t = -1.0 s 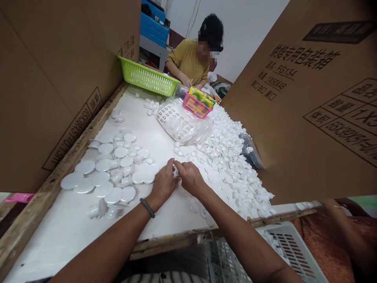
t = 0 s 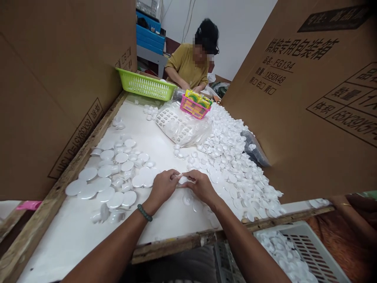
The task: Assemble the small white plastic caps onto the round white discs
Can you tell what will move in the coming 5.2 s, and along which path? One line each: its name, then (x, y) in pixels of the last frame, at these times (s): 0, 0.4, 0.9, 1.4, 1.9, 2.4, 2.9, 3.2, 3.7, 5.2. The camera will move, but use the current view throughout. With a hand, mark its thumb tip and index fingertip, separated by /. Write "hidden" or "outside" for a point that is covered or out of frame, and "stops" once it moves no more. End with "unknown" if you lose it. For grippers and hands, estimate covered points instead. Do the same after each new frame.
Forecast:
round white plastic disc: (183, 179) (181, 179) (179, 177) (179, 179) (183, 181) (171, 174) (157, 167) (157, 167) hidden hidden
round white plastic disc: hidden hidden hidden hidden hidden hidden (174, 179) (177, 175) (163, 168) (155, 167)
left hand: (179, 176)/(180, 176) (180, 177)/(178, 175) (181, 178)/(177, 173) (181, 179)/(178, 177) (179, 176)/(178, 177) (182, 186)/(180, 180) (177, 185)/(176, 175) (180, 180)/(179, 171) (161, 173)/(163, 164) (170, 184)/(175, 171)
right hand: (183, 183)/(180, 175) (182, 184)/(180, 175) (180, 188)/(179, 183) (180, 186)/(180, 181) (182, 184)/(184, 178) (173, 161)/(171, 154) (186, 186)/(181, 183) (185, 184)/(179, 185) (193, 173)/(190, 168) (179, 183)/(174, 188)

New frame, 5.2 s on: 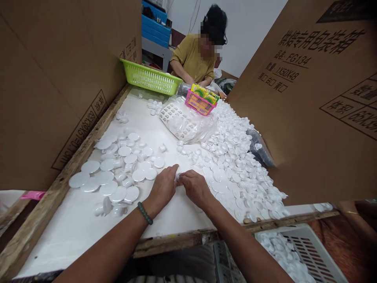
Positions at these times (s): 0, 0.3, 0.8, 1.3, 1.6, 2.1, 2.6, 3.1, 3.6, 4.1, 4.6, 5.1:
round white plastic disc: (177, 178) (177, 179) (177, 178) (177, 178) (183, 176) (183, 178) (183, 177) (185, 178) (184, 178) (182, 174) (177, 169) (172, 164)
left hand: (174, 180)/(179, 168) (174, 180)/(179, 168) (174, 181)/(179, 167) (176, 181)/(180, 168) (183, 177)/(182, 173) (181, 174)/(176, 173) (184, 174)/(177, 172) (183, 176)/(176, 172) (183, 173)/(177, 174) (181, 172)/(177, 170) (188, 177)/(186, 171) (190, 182)/(190, 172)
right hand: (183, 180)/(178, 185) (185, 181)/(177, 184) (185, 181)/(176, 183) (184, 181)/(178, 185) (188, 173)/(183, 174) (181, 180)/(180, 178) (179, 182)/(181, 172) (180, 182)/(181, 173) (181, 182)/(181, 172) (184, 178)/(181, 176) (196, 165)/(190, 165) (196, 177)/(191, 179)

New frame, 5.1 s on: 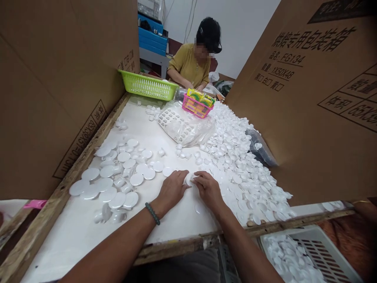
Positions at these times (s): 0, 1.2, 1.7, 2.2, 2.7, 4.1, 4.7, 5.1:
round white plastic disc: (190, 179) (188, 181) (187, 182) (186, 184) (187, 183) (176, 173) (166, 172) (166, 172)
left hand: (189, 185)/(189, 175) (187, 179)/(184, 176) (187, 180)/(182, 179) (188, 181)/(181, 179) (187, 180)/(181, 182) (177, 177)/(177, 175) (187, 184)/(186, 173) (185, 184)/(186, 175)
right hand: (195, 180)/(190, 182) (189, 186)/(186, 177) (185, 187)/(184, 177) (186, 189)/(185, 180) (188, 186)/(187, 180) (206, 176)/(206, 179) (198, 174)/(193, 170) (204, 174)/(196, 167)

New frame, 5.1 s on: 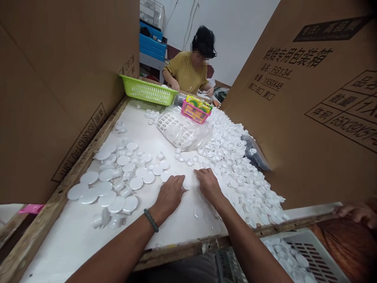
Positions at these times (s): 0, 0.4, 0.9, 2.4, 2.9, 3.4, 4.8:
right hand: (202, 178)/(194, 171) (200, 178)/(195, 170) (196, 178)/(195, 171) (190, 183)/(188, 189) (186, 189)/(184, 179) (184, 189)/(182, 182) (186, 191)/(185, 187)

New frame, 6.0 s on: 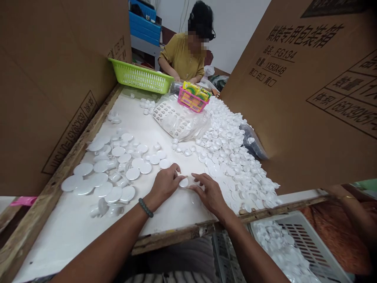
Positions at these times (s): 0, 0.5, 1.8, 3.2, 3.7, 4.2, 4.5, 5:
round white plastic disc: (184, 182) hidden (157, 170) stops
left hand: (185, 176)/(181, 175) (173, 173)/(173, 172) (182, 178)/(181, 166) (183, 176)/(184, 168) (182, 173)/(182, 170) (182, 175)/(181, 171) (184, 175)/(181, 171) (183, 171)/(181, 170)
right hand: (191, 187)/(190, 176) (186, 197)/(187, 193) (188, 156)/(186, 158) (189, 172)/(183, 170) (183, 180)/(182, 168) (182, 180)/(181, 176) (185, 180)/(185, 171) (182, 180)/(182, 173)

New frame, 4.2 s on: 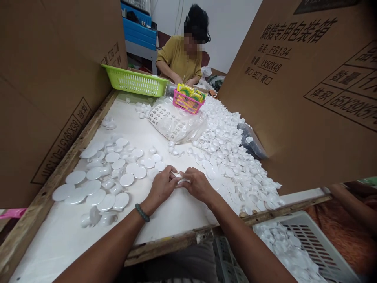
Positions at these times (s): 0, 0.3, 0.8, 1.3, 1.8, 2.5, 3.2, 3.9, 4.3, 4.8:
right hand: (179, 183)/(178, 179) (182, 183)/(181, 173) (178, 183)/(179, 176) (178, 183)/(178, 176) (180, 178)/(180, 174) (180, 181)/(179, 170) (178, 181)/(179, 174) (180, 180)/(179, 171) (180, 180)/(180, 173) (183, 177)/(182, 161)

